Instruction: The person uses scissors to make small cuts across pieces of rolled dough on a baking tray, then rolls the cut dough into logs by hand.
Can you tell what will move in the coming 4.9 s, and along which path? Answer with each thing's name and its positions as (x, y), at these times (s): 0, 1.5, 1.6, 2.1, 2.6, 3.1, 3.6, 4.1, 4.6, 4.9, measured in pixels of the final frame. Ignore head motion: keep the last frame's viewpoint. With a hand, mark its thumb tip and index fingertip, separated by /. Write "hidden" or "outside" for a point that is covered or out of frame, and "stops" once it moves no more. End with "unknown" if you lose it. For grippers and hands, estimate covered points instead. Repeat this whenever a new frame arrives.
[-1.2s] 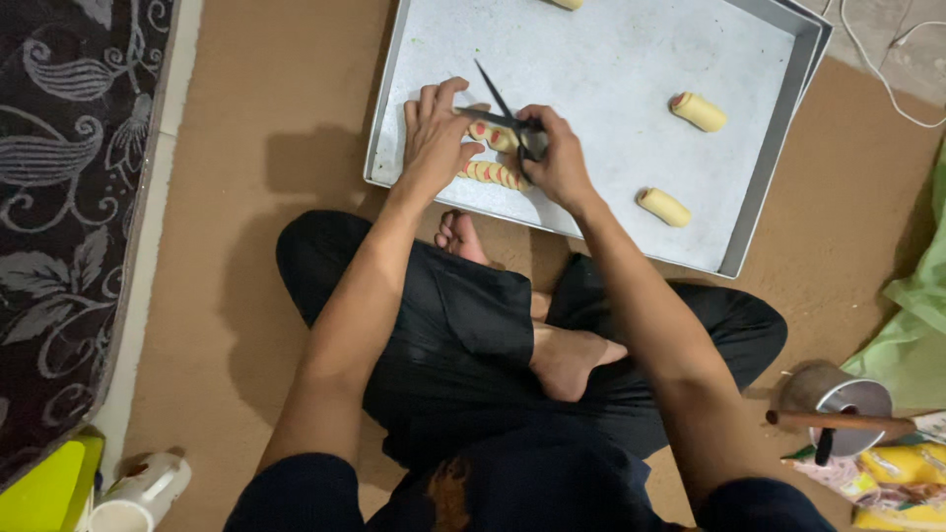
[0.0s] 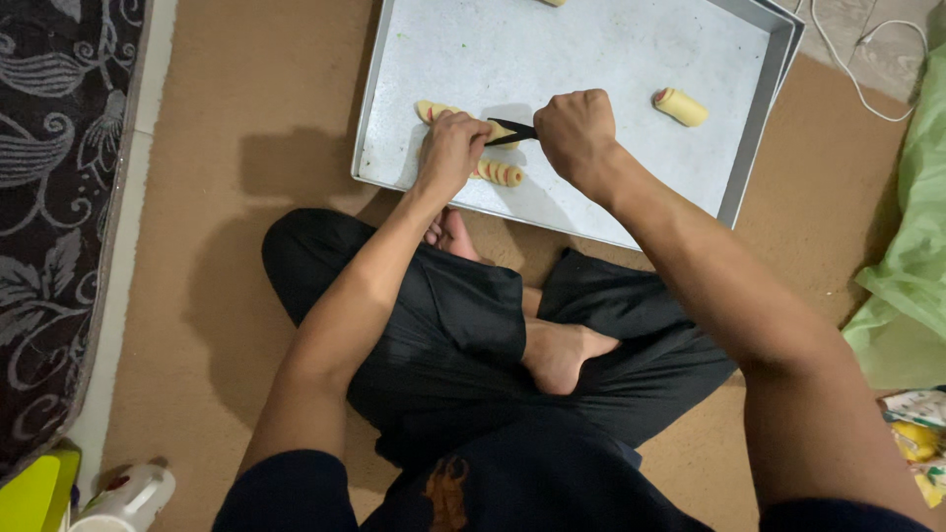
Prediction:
black scissors: (528, 132) (526, 115) (554, 110) (544, 138) (525, 140) (562, 111) (520, 123) (560, 142) (552, 143) (563, 144)
left hand: (483, 135)/(493, 131) (479, 139)/(478, 114) (483, 123)/(481, 98) (498, 139)/(506, 138) (513, 143)/(523, 121) (482, 135)/(487, 119) (493, 136)/(491, 130) (507, 140)/(513, 139) (508, 144)/(520, 143) (517, 147)/(537, 131)
right hand: (569, 129)/(561, 146) (533, 153)/(533, 111) (545, 151)/(564, 111) (576, 142)/(573, 148) (566, 140)/(559, 160) (544, 143)/(565, 115) (525, 160)/(528, 119) (584, 150)/(583, 137) (590, 141)/(582, 158) (580, 183)/(597, 157)

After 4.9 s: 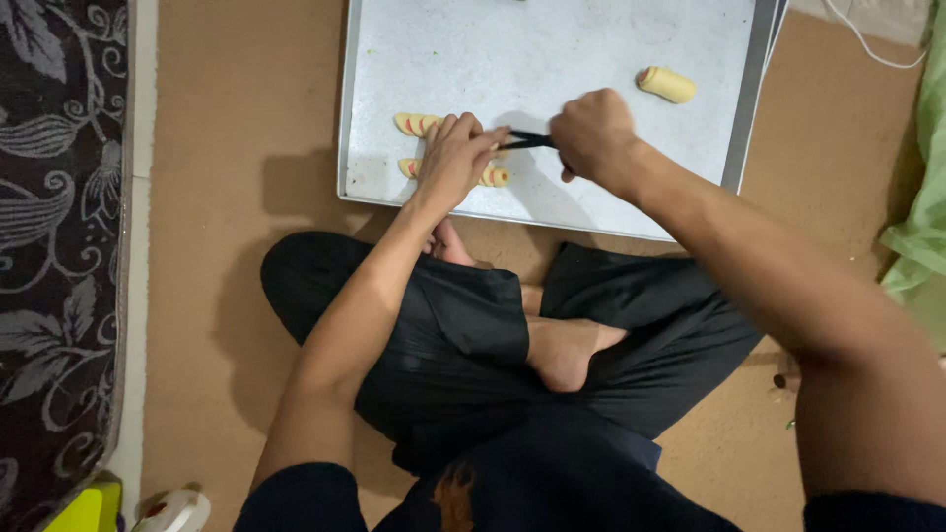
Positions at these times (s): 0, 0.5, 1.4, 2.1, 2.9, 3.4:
black scissors: (541, 140) (503, 124) (544, 143) stops
left hand: (493, 149)/(511, 131) (470, 143)/(477, 126) (497, 145)/(502, 146) (495, 147)/(506, 143) stops
right hand: (562, 177)/(577, 149) (500, 151)/(508, 119) (571, 143)/(570, 142) (579, 137)/(574, 157) (570, 165)/(580, 156) (568, 178)/(579, 161)

